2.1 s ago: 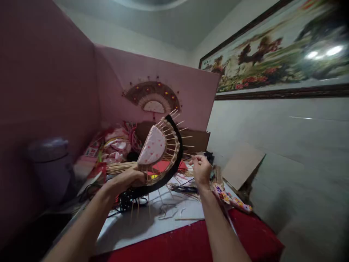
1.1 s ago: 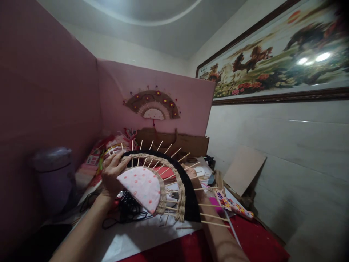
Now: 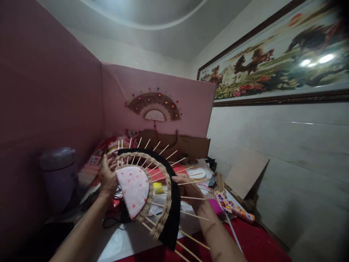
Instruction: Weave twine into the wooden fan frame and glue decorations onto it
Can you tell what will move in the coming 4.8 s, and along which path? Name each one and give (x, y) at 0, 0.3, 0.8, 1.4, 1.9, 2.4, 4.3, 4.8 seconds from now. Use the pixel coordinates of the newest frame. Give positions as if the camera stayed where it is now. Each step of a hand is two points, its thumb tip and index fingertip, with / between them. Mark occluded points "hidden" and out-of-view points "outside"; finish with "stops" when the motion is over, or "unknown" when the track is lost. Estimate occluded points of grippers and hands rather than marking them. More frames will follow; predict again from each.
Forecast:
woven wooden fan frame: (148, 191) (154, 173) (145, 171) (141, 170) (140, 170) (139, 171) (133, 168) (135, 167)
black twine: (121, 213) (131, 211) (127, 212) (127, 215) (125, 217) (120, 215) (129, 217) (131, 216)
right hand: (172, 178)/(181, 185) (174, 175)/(178, 181) (172, 173)/(171, 178) (170, 175)/(170, 180) (176, 175)/(175, 178) (181, 174)/(181, 178) (166, 180)/(165, 181) (164, 182)/(162, 181)

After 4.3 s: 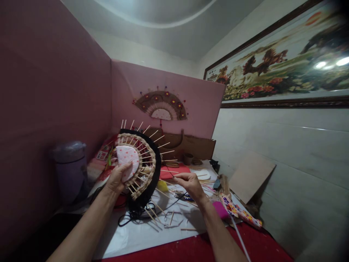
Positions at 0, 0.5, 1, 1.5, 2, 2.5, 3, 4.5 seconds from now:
woven wooden fan frame: (139, 164) (141, 164) (137, 161) (138, 162) (134, 161) (133, 161) (131, 161) (135, 157)
black twine: (135, 213) (137, 212) (138, 210) (139, 210) (139, 209) (140, 208) stops
left hand: (134, 164)/(134, 160) (135, 163)/(135, 160) (131, 162)/(133, 157) (133, 163)/(134, 159) (128, 162)/(129, 157) (128, 162)/(127, 158) (127, 161)/(127, 156) (131, 161)/(130, 154)
right hand: (172, 179)/(170, 180) (170, 181)/(167, 179) (174, 179)/(172, 183) (167, 187)/(165, 192) (167, 185)/(166, 191) (167, 183)/(165, 186) (167, 186)/(162, 190) (160, 189)/(160, 195)

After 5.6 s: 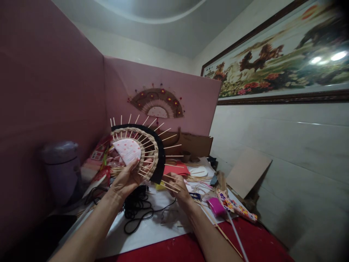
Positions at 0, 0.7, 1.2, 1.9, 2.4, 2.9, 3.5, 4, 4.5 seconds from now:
woven wooden fan frame: (139, 151) (130, 151) (130, 150) (140, 155) (137, 158) (137, 157) (137, 169) stops
black twine: (137, 205) (138, 206) (138, 207) (139, 209) (141, 211) (141, 211) (129, 200) (126, 202) (150, 224)
left hand: (140, 161)/(145, 156) (142, 163)/(146, 159) (148, 168)/(149, 156) (150, 171)/(154, 161) (151, 171)/(152, 166) (159, 173)/(160, 161) (163, 185)/(164, 173) stops
right hand: (162, 178)/(166, 182) (164, 174)/(166, 179) (163, 175)/(165, 180) (163, 177)/(165, 182) (163, 183)/(165, 184) (165, 184)/(166, 183) (170, 200)/(168, 196) (180, 194)/(182, 195) (185, 191)/(187, 189)

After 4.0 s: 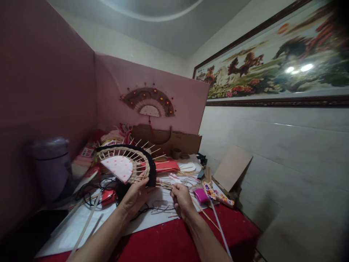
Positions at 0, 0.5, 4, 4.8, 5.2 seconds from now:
woven wooden fan frame: (128, 163) (130, 164) (115, 160) (126, 159) (126, 158)
black twine: (119, 195) (141, 214) (142, 214) (149, 210) (149, 211)
right hand: (170, 186)/(171, 188) (174, 183)/(176, 182) (109, 156)/(103, 152) (161, 182)/(164, 195) (155, 193)/(156, 196)

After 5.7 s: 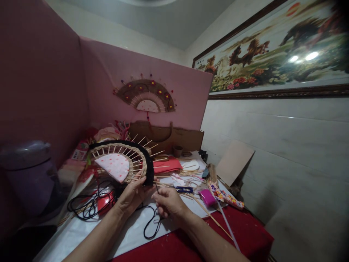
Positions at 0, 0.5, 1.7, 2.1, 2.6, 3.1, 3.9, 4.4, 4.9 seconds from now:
left hand: (149, 178)/(150, 168) (150, 178)/(149, 168) (149, 178)/(149, 168) (149, 178)/(149, 168) (149, 178)/(151, 169) (148, 178)/(151, 172) (149, 177)/(151, 172) (151, 183)/(150, 180) (152, 183)/(153, 182)
right hand: (152, 193)/(154, 199) (163, 187)/(161, 192) (164, 185)/(166, 188) (157, 186)/(160, 189) (158, 187)/(159, 190) (158, 186)/(161, 183) (162, 184)/(162, 189) (161, 182)/(163, 188) (159, 185)/(161, 183)

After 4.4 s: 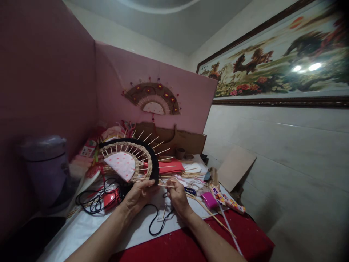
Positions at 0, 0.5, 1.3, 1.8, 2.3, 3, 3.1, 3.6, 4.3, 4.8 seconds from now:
right hand: (165, 181)/(167, 188) (164, 184)/(165, 182) (159, 183)/(163, 185) (160, 186)/(163, 187) (161, 187)/(162, 185) (159, 189)/(165, 191) (159, 189)/(165, 192) (159, 190)/(163, 194) (159, 189)/(163, 193) (172, 179)/(175, 186)

